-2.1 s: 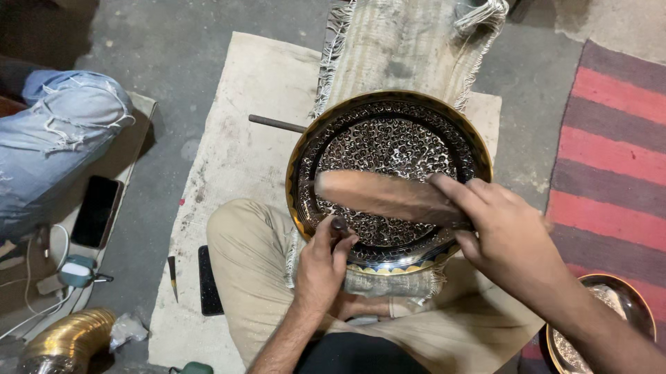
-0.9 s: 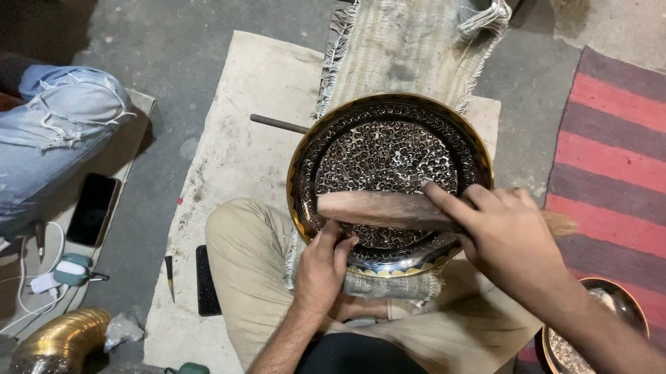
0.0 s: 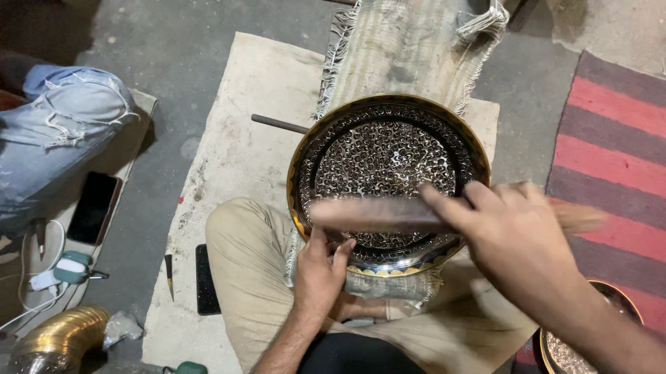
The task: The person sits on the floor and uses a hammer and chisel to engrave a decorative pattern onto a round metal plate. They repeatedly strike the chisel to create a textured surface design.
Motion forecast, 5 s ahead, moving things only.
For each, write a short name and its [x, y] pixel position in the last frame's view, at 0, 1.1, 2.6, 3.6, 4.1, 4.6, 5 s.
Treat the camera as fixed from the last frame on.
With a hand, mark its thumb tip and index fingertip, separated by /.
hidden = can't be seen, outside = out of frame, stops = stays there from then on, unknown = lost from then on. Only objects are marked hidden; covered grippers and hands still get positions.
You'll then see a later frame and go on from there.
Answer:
wooden mallet stick: [447, 216] [474, 295] [445, 299] [449, 303] [479, 303] [431, 290] [431, 292]
small metal chisel: [332, 239] [391, 243] [389, 249] [385, 244] [388, 243] [382, 246] [382, 247]
left hand: [350, 242]/[330, 222] [378, 257]/[399, 237] [374, 256]/[396, 242] [369, 259]/[390, 240] stops
right hand: [470, 238]/[429, 183] [445, 316]/[475, 284] [444, 323]/[472, 298] [423, 325]/[464, 290] [433, 308]/[468, 286] [427, 316]/[452, 286] [428, 317]/[456, 287]

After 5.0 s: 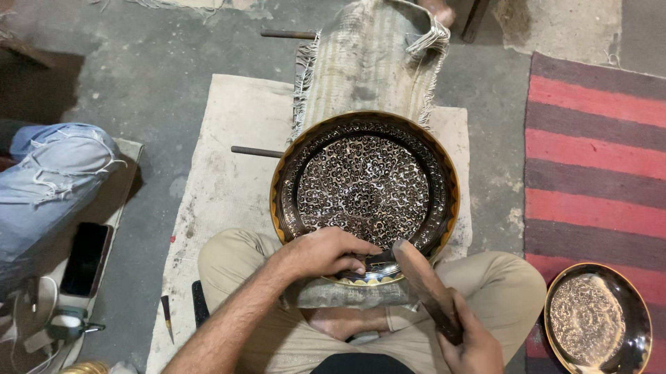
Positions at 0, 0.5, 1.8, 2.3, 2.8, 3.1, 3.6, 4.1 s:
wooden mallet stick: [433, 297] [467, 309] [436, 249] [422, 233] [421, 241] [438, 231] [442, 244] [422, 235]
small metal chisel: [377, 258] [380, 257] [361, 236] [357, 234] [355, 238] [360, 233] [360, 236] [330, 241]
left hand: [365, 272]/[383, 252] [364, 272]/[382, 254] [361, 258]/[359, 230] [360, 255]/[356, 227] [362, 258]/[359, 229] [360, 257]/[357, 229] [359, 256]/[356, 228] [348, 253]/[333, 235]
right hand: [434, 323]/[456, 289] [437, 326]/[468, 288] [445, 279]/[451, 226] [438, 262]/[433, 206] [433, 271]/[429, 214] [438, 269]/[440, 211] [457, 271]/[448, 219] [438, 259]/[442, 216]

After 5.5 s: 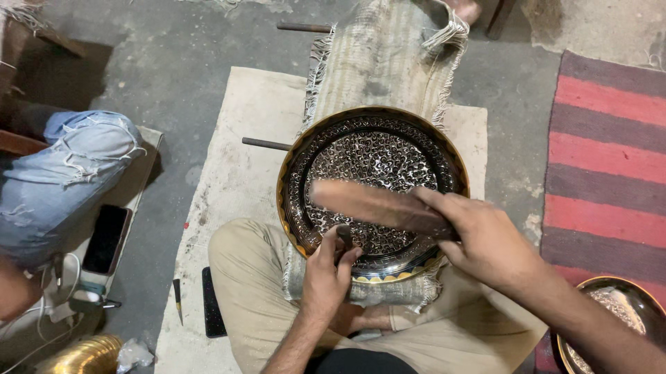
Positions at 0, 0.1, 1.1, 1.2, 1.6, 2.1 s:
wooden mallet stick: [411, 214] [437, 220] [444, 219] [422, 205] [460, 265] [480, 264]
small metal chisel: [342, 237] [340, 243] [339, 245] [341, 238] [368, 235] [385, 239]
left hand: [356, 251]/[343, 230] [356, 249]/[344, 234] [355, 246]/[341, 232] [357, 249]/[342, 233] [370, 259]/[369, 225] [375, 260]/[384, 231]
right hand: [446, 237]/[414, 187] [450, 235]/[414, 188] [460, 230]/[422, 184] [463, 232]/[426, 183] [474, 299]/[473, 251] [468, 303]/[487, 265]

